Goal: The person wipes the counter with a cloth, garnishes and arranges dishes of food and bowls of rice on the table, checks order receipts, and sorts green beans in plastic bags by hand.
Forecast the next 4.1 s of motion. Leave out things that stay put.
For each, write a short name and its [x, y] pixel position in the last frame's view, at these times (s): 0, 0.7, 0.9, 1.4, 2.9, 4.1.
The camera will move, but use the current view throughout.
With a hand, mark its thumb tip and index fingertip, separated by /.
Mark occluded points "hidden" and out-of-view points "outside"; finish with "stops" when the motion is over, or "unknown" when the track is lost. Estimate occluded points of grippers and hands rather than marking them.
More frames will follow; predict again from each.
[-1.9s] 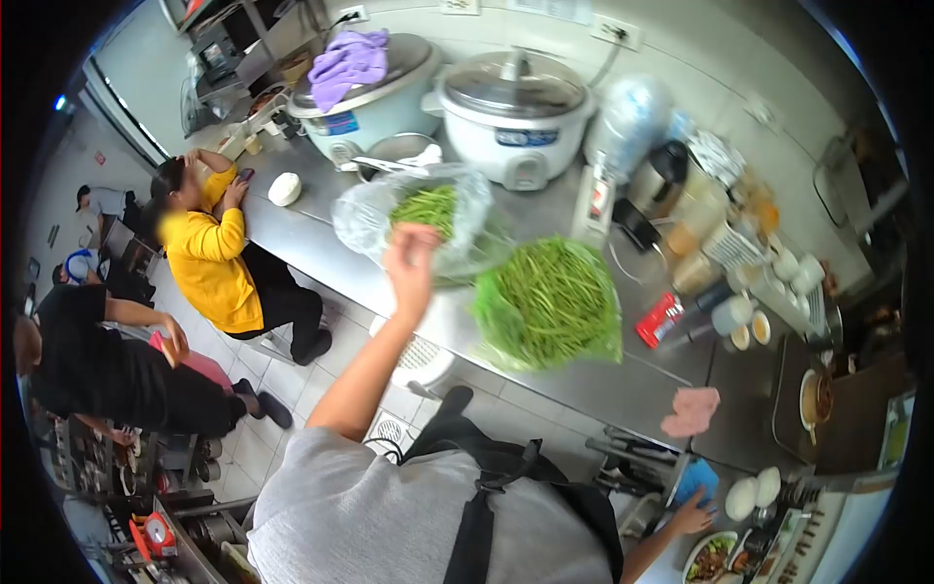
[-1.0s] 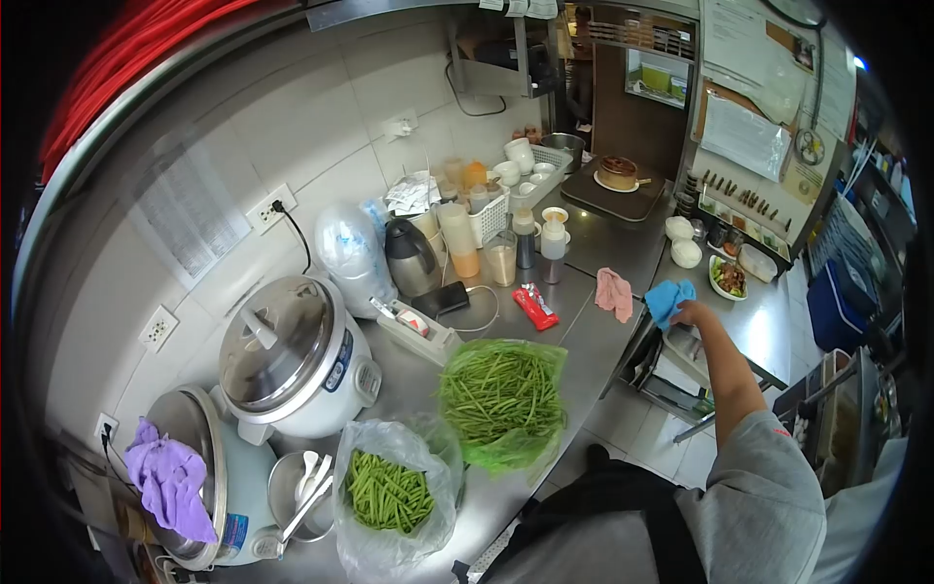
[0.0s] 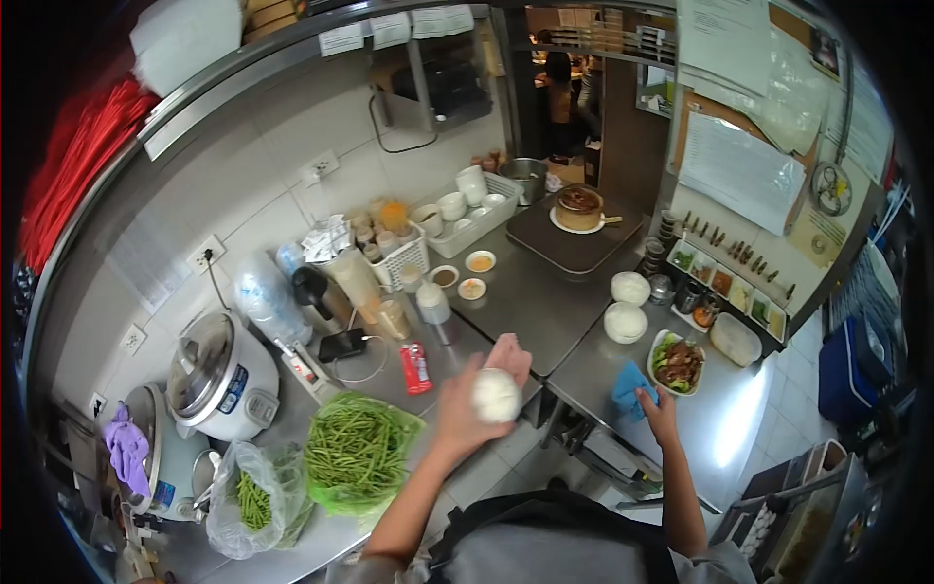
blue cloth: [630, 390] [687, 427] [673, 425] [666, 426] [694, 359] [709, 419]
white bowl of rice: [495, 396] [622, 356] stops
square dish of meat and lettuce: [676, 364] [676, 364] [676, 364] [676, 364] [683, 395] [693, 383]
left hand: [503, 426]/[476, 361] [619, 391]/[615, 345] [578, 409]/[578, 383] [610, 417]/[613, 412] [682, 357]/[674, 357] [674, 390]/[672, 394]
right hand: [638, 394]/[643, 399] [698, 422]/[706, 423] [671, 409]/[677, 406] [676, 427]/[686, 426] [688, 358]/[688, 359] [697, 418]/[699, 415]

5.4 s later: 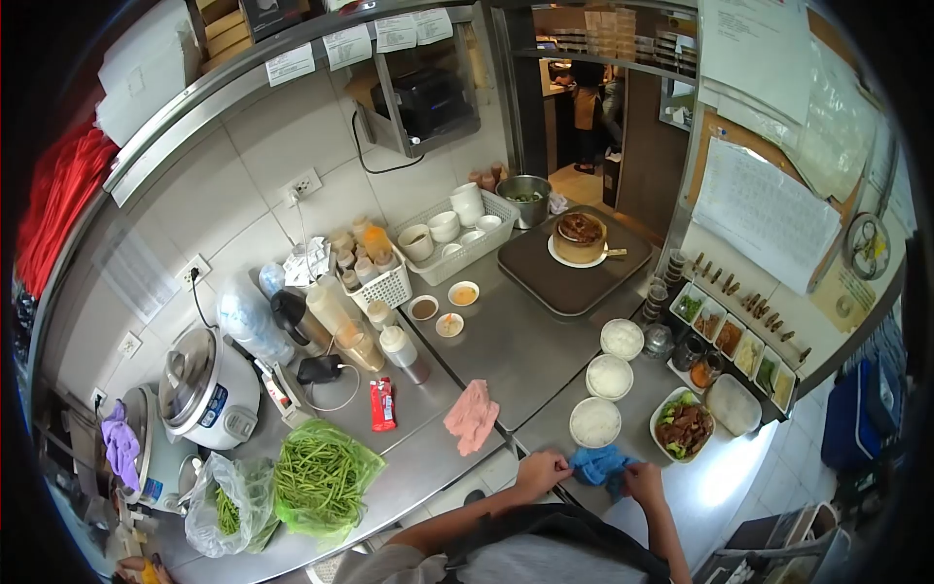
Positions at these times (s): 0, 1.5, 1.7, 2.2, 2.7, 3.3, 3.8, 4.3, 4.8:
wooden clothespin: hidden [783, 318] [761, 329] [683, 384] hidden hidden hidden hidden hidden
clear plastic cup of milky coffee: hidden hidden hidden hidden [361, 350] [361, 350] [355, 346] [314, 338] [184, 423]
left hand: [571, 470]/[564, 468] [577, 468]/[577, 455] [579, 465]/[578, 453] [582, 463]/[581, 452] [552, 479]/[549, 477] [357, 487]/[359, 481] [169, 446]/[146, 431] [122, 417]/[92, 395] [119, 424]/[90, 404]
right hand: [626, 474]/[624, 475] [785, 317]/[786, 314] [774, 331]/[773, 327] [687, 379]/[684, 372] [668, 376]/[669, 381] [352, 425]/[347, 395] [337, 359]/[342, 316] [295, 360]/[293, 310] [149, 408]/[149, 369]

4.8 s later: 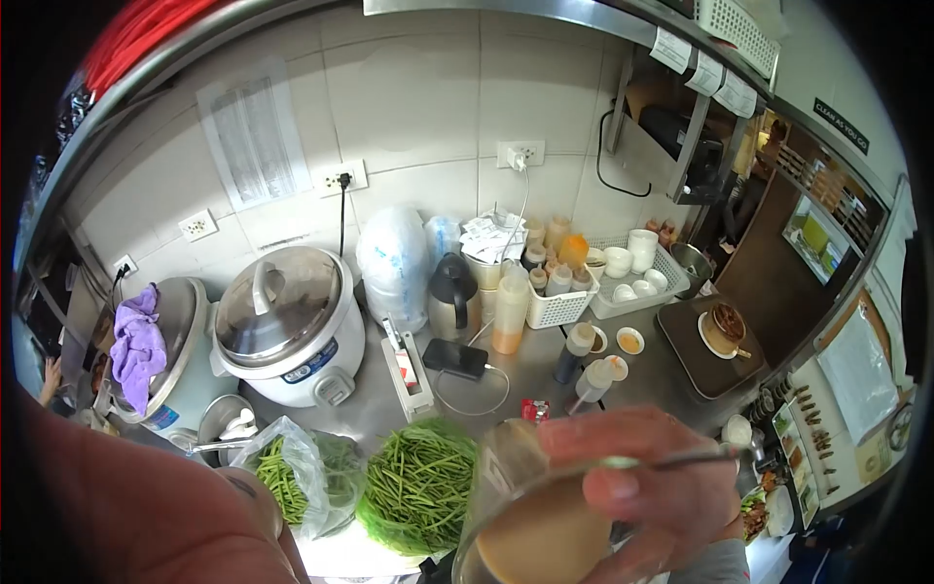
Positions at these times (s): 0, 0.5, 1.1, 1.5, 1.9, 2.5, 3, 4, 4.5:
clear plastic cup of milky coffee: [537, 511] [528, 567] [522, 558] [520, 556] [549, 472] [531, 361] stops
red snack packet: [536, 410] [536, 410] [536, 410] [536, 410] [536, 410] [536, 410] [536, 410] [547, 449] [543, 456]
left hand: [361, 557]/[219, 511] outside outside outside outside outside [430, 455]/[432, 444] [533, 455]/[542, 445] [533, 459]/[539, 445]
right hand: [532, 517]/[537, 412] outside unknown

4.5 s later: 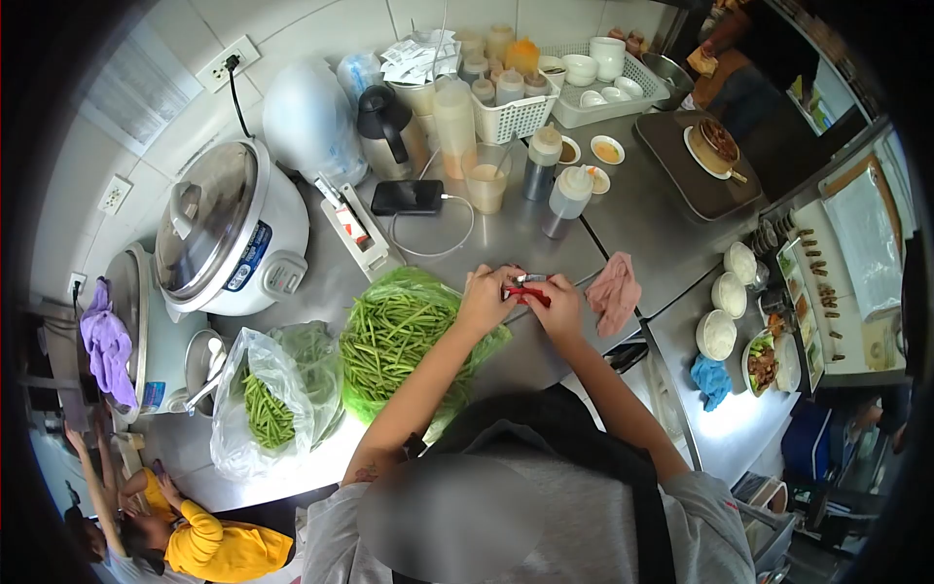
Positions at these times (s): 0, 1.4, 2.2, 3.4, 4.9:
red snack packet: [525, 291] [545, 265] [463, 247] stops
golden cracker: hidden [505, 249] [590, 559] [580, 565] hidden
green bean: hidden hidden hidden [352, 304] [394, 377]
left hand: [514, 296]/[519, 279] [502, 269]/[486, 252] outside [357, 317]/[359, 305] [388, 370]/[373, 363]
right hand: [531, 297]/[533, 284] [546, 262]/[536, 260] [366, 304]/[362, 293] [364, 300]/[363, 297] [413, 388]/[418, 397]

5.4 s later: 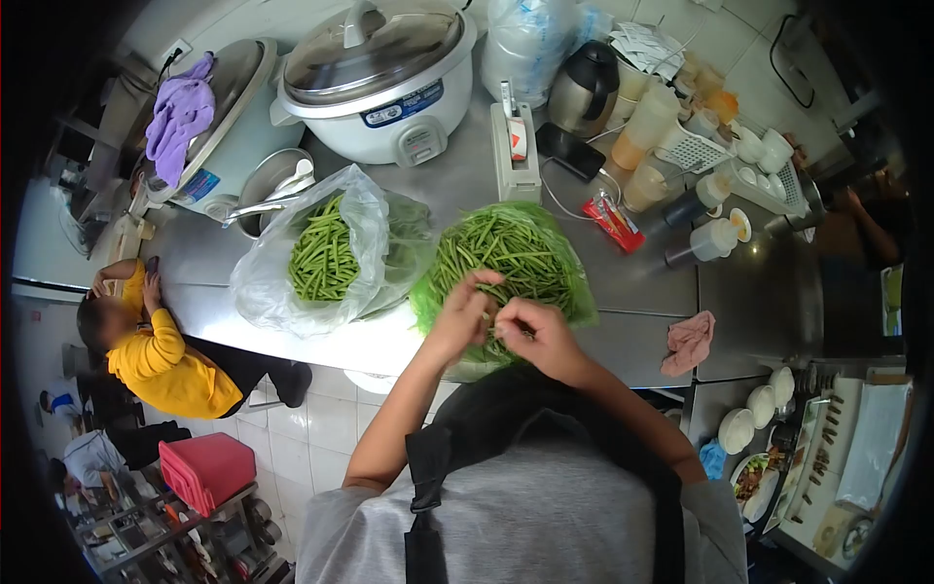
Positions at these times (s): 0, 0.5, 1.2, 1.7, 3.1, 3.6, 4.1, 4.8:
green bean: hidden hidden [538, 256] [523, 259] [458, 252] hidden hidden hidden
left hand: [481, 297]/[492, 279] [370, 224]/[357, 206] [526, 258]/[525, 250] [511, 270]/[511, 260] [451, 252]/[440, 252] [330, 255]/[322, 234] [509, 265]/[515, 257] [520, 252]/[518, 244]
right hand: [500, 329]/[504, 328] [550, 260]/[547, 256] [547, 265]/[553, 257] [536, 259]/[534, 263] [523, 256]/[514, 268] [524, 248]/[519, 243] [553, 280]/[545, 273] [542, 244]/[536, 249]

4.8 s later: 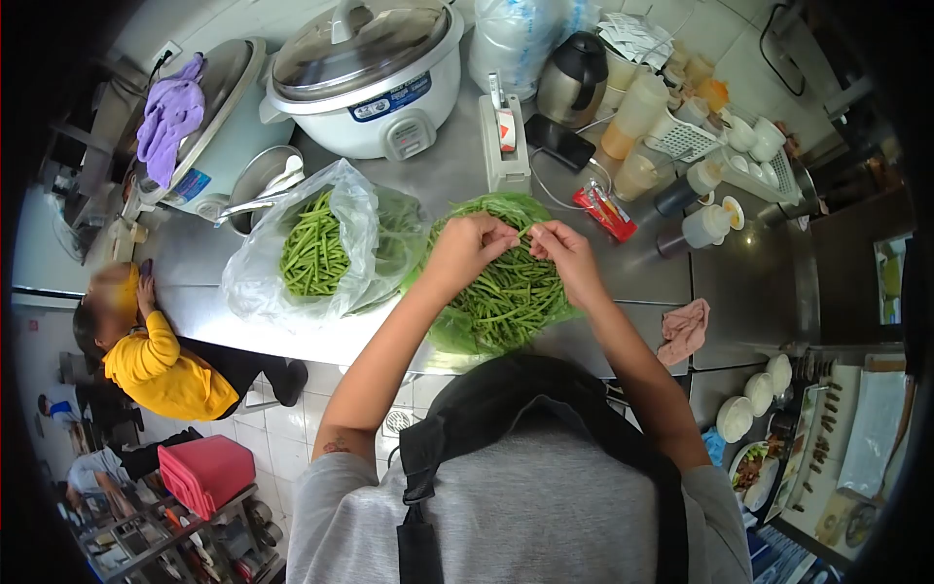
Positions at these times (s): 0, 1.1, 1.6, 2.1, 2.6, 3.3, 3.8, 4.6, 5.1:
green bean: [525, 234] [486, 238] [482, 222] [499, 220] hidden hidden hidden hidden hidden
green bean: hidden hidden hidden hidden hidden hidden [512, 256] [542, 274] [518, 256]
left hand: [510, 240]/[508, 233] [477, 213]/[483, 214] [481, 214]/[478, 202] [484, 231]/[487, 220] [303, 232]/[293, 213] [500, 254]/[503, 246] [490, 250]/[493, 243] [526, 277]/[523, 267] [510, 270]/[511, 256]
right hand: [532, 233]/[526, 238] [506, 267]/[500, 261] [493, 249]/[496, 244] [514, 216]/[504, 224] [532, 257]/[534, 250] [552, 273]/[552, 257] [529, 276]/[533, 274] [563, 253]/[552, 268] [538, 252]/[545, 257]

